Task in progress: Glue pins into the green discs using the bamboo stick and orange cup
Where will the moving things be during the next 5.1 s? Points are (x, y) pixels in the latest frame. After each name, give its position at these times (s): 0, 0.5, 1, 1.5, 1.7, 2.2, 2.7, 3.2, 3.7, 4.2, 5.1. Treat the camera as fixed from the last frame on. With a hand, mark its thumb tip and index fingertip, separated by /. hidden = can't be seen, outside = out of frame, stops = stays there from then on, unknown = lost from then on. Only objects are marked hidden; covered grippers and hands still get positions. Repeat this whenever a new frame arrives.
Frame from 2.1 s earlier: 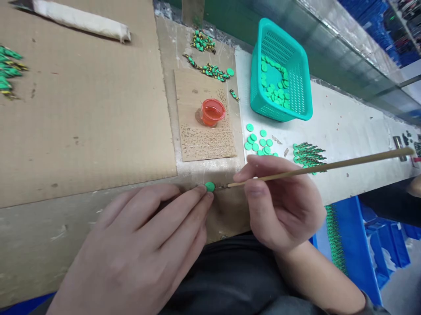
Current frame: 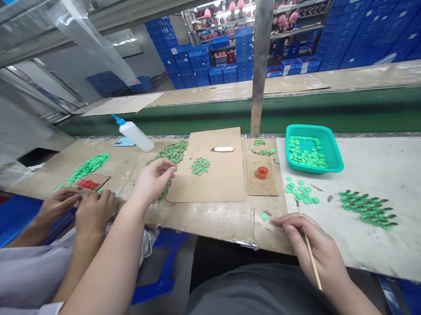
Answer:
bamboo stick with needle tip: (309, 249) (311, 251) (306, 252) (312, 209) (305, 203) (303, 205) (317, 217) (296, 186) (287, 184) (297, 200) (284, 193)
green and gold pin: hidden (267, 228) (262, 224) (265, 207) (266, 208) (268, 209) (269, 211) stops
left hand: (182, 168)/(177, 168) (265, 229)/(272, 220) (263, 222)/(260, 224) (267, 206)/(262, 207) (268, 208)/(266, 209) (267, 211)/(270, 211) (267, 211)/(270, 212) (267, 210)/(270, 209) (268, 211)/(269, 210) (267, 212)/(267, 213) (267, 212)/(266, 216)
right hand: (285, 225)/(279, 229) (263, 230)/(270, 234) (289, 241)/(281, 221) (304, 214)/(292, 210) (300, 211)/(302, 211) (300, 217)/(296, 216) (297, 221)/(296, 227) (270, 204)/(274, 212) (269, 205)/(266, 205) (272, 211)/(274, 220) (268, 210)/(263, 214)

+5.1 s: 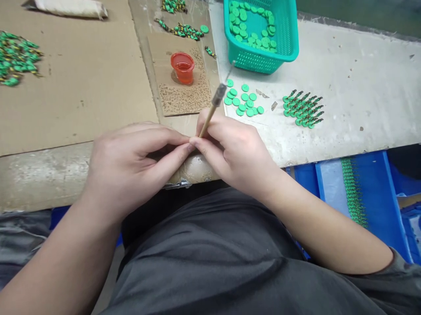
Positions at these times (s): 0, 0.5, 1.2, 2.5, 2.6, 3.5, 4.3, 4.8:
bamboo stick with needle tip: (214, 105) (237, 117) (215, 122) (276, 170) (301, 172) outside outside (301, 41)
green disc: (196, 146) (196, 146) hidden (236, 143) (272, 129) hidden (186, 132) (176, 130)
green and gold pin: (196, 142) (196, 142) hidden (232, 132) (273, 124) hidden hidden hidden
left hand: (190, 142)/(192, 149) (189, 142)/(194, 146) (191, 144)/(194, 147) (250, 129)/(226, 134) (285, 114)/(260, 123) (236, 73)/(226, 80) (173, 129)/(175, 139) (173, 144)/(178, 139)
right hand: (190, 138)/(185, 146) (201, 137)/(207, 153) (191, 138)/(190, 149) (256, 173)/(252, 179) (279, 172)/(274, 177) (410, 164)/outside outside/(396, 112) (244, 42)/(237, 68)

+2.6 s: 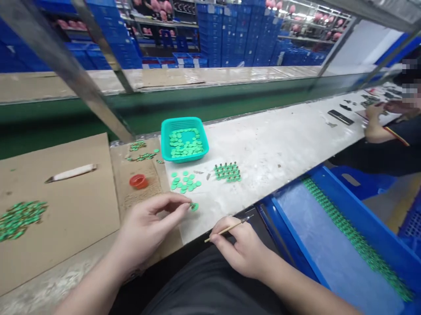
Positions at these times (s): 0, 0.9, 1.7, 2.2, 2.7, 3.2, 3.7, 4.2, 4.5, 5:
bamboo stick with needle tip: (228, 229) (279, 190) (226, 196) (173, 179) (139, 164) (141, 163) (151, 203) (156, 218) (154, 217) (145, 205)
green disc: (195, 207) hidden (145, 225) (131, 230) (140, 231) (140, 231) (148, 230) (154, 228) stops
left hand: (190, 202)/(188, 205) (176, 173)/(174, 175) (131, 231)/(137, 235) (127, 246)/(134, 238) (125, 259)/(145, 245) (128, 256)/(143, 245) (132, 268)/(147, 246) (142, 269)/(152, 243) stops
right hand: (209, 237)/(208, 243) (274, 204)/(277, 200) (226, 190)/(217, 199) (151, 186)/(155, 191) (124, 179)/(132, 187) (128, 179)/(132, 188) (133, 215)/(128, 222) (138, 228)/(134, 236) (136, 228)/(134, 235) (136, 217)/(133, 224)

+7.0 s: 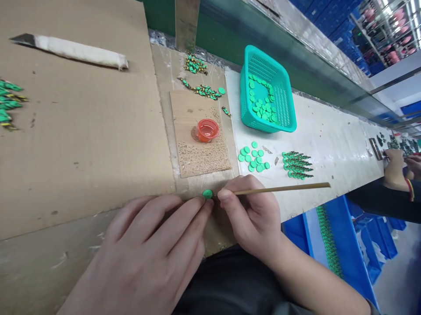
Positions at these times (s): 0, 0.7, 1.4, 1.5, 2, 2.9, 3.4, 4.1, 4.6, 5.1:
bamboo stick with needle tip: (273, 189) (275, 188) (276, 190) (275, 191) (285, 199) (252, 239) (269, 245) (267, 242) (311, 287) (303, 271)
green and gold pin: hidden hidden hidden hidden hidden hidden hidden hidden (248, 269) (255, 255)
left hand: (192, 240)/(204, 224) (193, 242)/(203, 226) (193, 240)/(204, 227) (191, 241)/(202, 230) (198, 238)/(210, 215) (195, 227)/(215, 213) (86, 206)/(89, 188) unknown
right hand: (217, 193)/(221, 204) (216, 193)/(221, 203) (216, 194)/(221, 205) (216, 194)/(220, 206) (218, 196)/(224, 210) (227, 211)/(212, 212) (244, 217)/(228, 217) (242, 219)/(226, 217) unknown

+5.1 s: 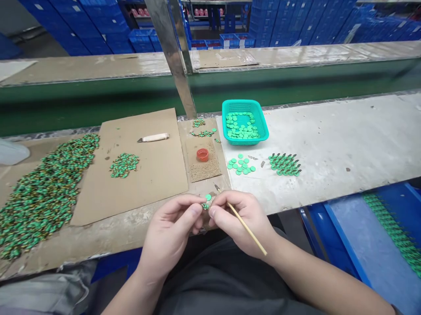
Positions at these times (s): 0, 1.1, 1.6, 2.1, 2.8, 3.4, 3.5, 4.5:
bamboo stick with needle tip: (243, 222) (234, 180) (236, 177) (242, 180) (229, 171) (230, 173) (232, 173) (221, 179)
green and gold pin: (205, 206) (206, 195) (207, 195) (209, 196) (211, 197) (209, 197) (210, 197) hidden
left hand: (202, 207)/(204, 204) (202, 196)/(205, 197) (205, 196)/(207, 197) (208, 198)/(210, 198) (207, 197)/(210, 193) (207, 197)/(208, 197) stops
right hand: (201, 215)/(208, 221) (229, 187)/(225, 188) (229, 188)/(228, 194) (225, 193)/(230, 199) (208, 189)/(210, 195) (211, 187)/(214, 193) (216, 188)/(223, 196) (202, 197)/(203, 199)

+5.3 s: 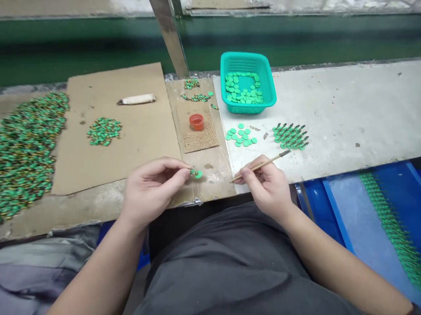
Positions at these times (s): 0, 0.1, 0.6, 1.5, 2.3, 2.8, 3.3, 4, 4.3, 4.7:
bamboo stick with needle tip: (262, 164) (262, 165) (273, 189) (317, 186) (78, 270) (46, 237) (110, 239) (101, 253) (101, 256) (111, 256)
green disc: (199, 175) (198, 184) (238, 164) hidden hidden hidden hidden hidden hidden hidden
green and gold pin: (193, 171) (190, 177) (236, 159) hidden hidden hidden hidden hidden hidden hidden
knife with white wrapped handle: (137, 100) (137, 100) (137, 100) (137, 100) (134, 103) (153, 200) (166, 211) (168, 220) (163, 232) (166, 234)
left hand: (192, 169)/(188, 172) (191, 171)/(186, 176) (240, 156)/(232, 160) (315, 150)/(299, 153) (42, 206)/(120, 207) outside/(86, 254) (86, 245)/(124, 263) (83, 259)/(115, 280) (90, 258)/(113, 285) (103, 256)/(121, 279)
right hand: (238, 168)/(243, 177) (238, 170)/(240, 179) (257, 191)/(257, 200) (304, 185)/(304, 191) (99, 100)/(106, 87) (95, 220)/(106, 225) (118, 230)/(127, 229) (118, 242)/(129, 240) (114, 254)/(128, 252) (117, 259)/(129, 257)

